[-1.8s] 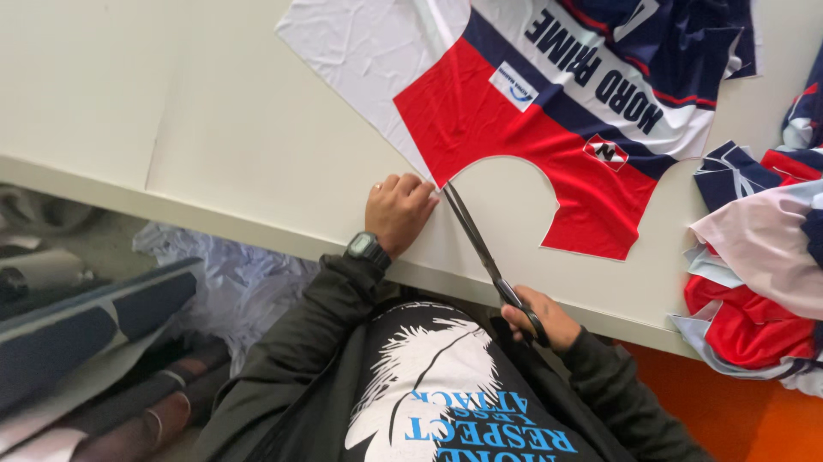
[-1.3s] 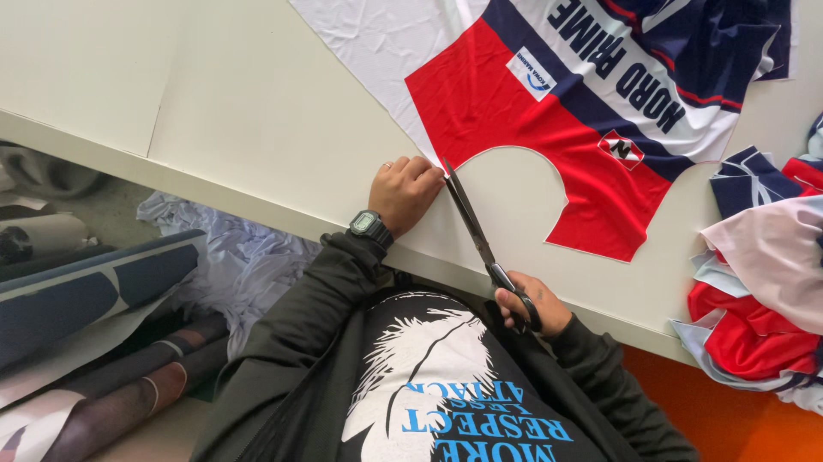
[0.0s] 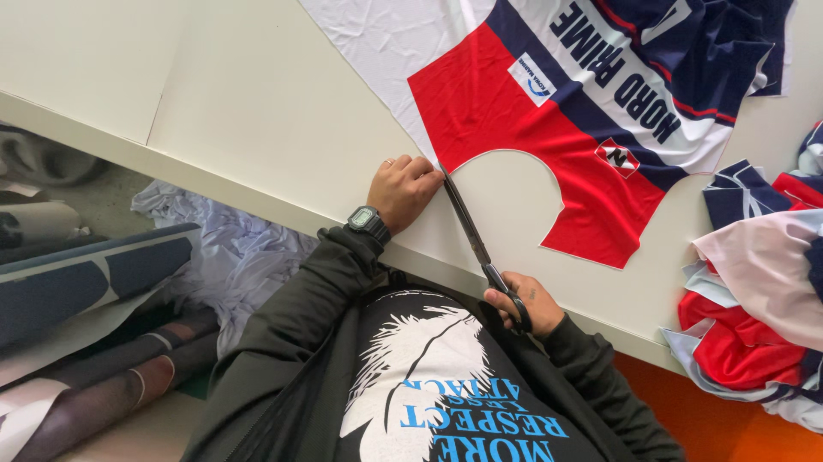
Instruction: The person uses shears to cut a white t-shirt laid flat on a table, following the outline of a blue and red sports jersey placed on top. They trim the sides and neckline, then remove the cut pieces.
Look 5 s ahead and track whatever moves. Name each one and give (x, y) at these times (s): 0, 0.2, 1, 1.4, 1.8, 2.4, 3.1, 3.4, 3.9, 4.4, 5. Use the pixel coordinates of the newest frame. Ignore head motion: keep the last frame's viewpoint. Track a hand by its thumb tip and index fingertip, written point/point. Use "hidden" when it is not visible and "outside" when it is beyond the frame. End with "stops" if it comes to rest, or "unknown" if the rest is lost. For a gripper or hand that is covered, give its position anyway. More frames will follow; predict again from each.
large black-handled shears: (485, 259) (482, 261) (478, 262) (472, 246) (472, 242) (469, 243) (467, 242) (467, 232) (465, 228) (467, 223) (461, 207)
left hand: (434, 180)/(437, 181) (435, 181)/(437, 181) (436, 178)/(431, 180) (436, 180)/(431, 181) (436, 182)/(429, 182) (435, 183)/(429, 182) (417, 150)/(406, 134) (411, 134)/(388, 108) stops
right hand: (486, 290)/(494, 299) (483, 292)/(491, 302) (484, 293)/(483, 301) (476, 272)/(479, 282) (472, 267)/(479, 278) (469, 268)/(477, 280) (468, 267)/(473, 278) (468, 257)/(473, 271) (463, 252)/(471, 267) (469, 250)/(476, 264) (462, 232)/(469, 247)

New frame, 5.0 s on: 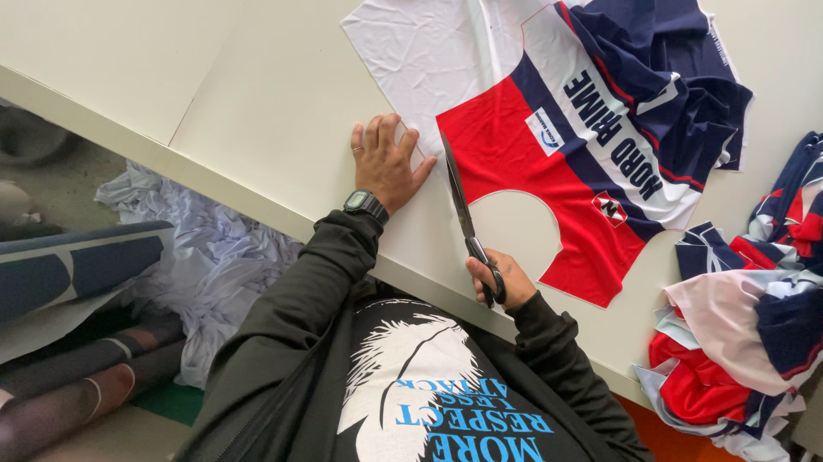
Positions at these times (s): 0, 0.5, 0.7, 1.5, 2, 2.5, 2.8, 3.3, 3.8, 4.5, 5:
large black-handled shears: (469, 234) (468, 234) (467, 233) (463, 212) (464, 211) (497, 244) (581, 214) (621, 230) (559, 229) (680, 6) (594, 228)
red, navy and white jersey fabric: (590, 107) (589, 108) (589, 105) (594, 105) (594, 103) (609, 104) (582, 68) (612, 127) (613, 157) (631, 41) (624, 61)
left hand: (431, 162)/(413, 135) (432, 162)/(414, 134) (432, 161)/(414, 135) (435, 160)/(417, 133) (435, 160)/(418, 132) (439, 163)/(422, 130) (393, 103)/(390, 102) (400, 109)/(402, 82) (455, 119)/(438, 102) outside (462, 230)/(480, 194)
right hand: (469, 257)/(472, 272) (465, 256)/(469, 272) (463, 256)/(468, 272) (463, 235)/(467, 254) (463, 234)/(467, 253) (497, 276)/(498, 283) (558, 262)/(601, 250) (566, 245)/(613, 248) (540, 258)/(580, 245) (644, 55)/(705, 42) (568, 261)/(559, 255)

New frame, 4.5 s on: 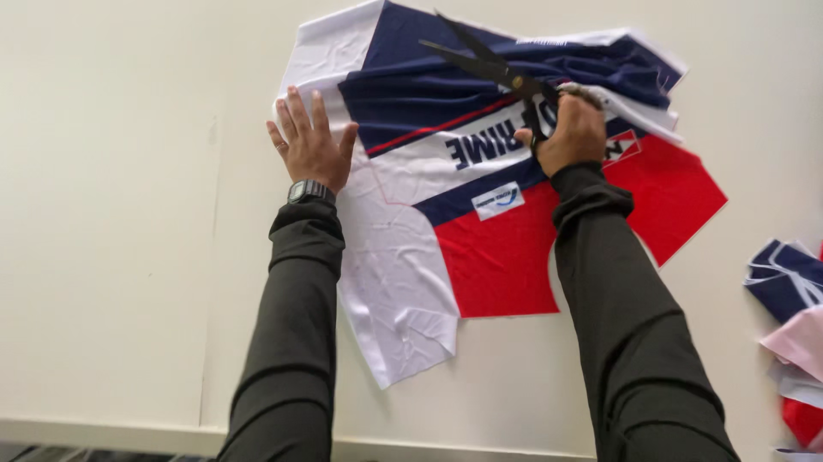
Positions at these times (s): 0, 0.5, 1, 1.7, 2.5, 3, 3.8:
large black-handled shears: (518, 82) (549, 336) (518, 448) (491, 413) (486, 415) (484, 405) (475, 388)
red, navy and white jersey fabric: (486, 144) (482, 174) (472, 212) (457, 210) (457, 208) (461, 198) (462, 198)
left hand: (357, 126)/(319, 91) (431, 384)/(429, 343) (427, 366)/(422, 334) (421, 370)/(420, 342) stops
right hand: (517, 132)/(563, 96) (533, 392)/(535, 372) outside (493, 449)/(500, 460) (483, 449)/(494, 460) (486, 439)/(492, 450) (481, 414)/(485, 430)

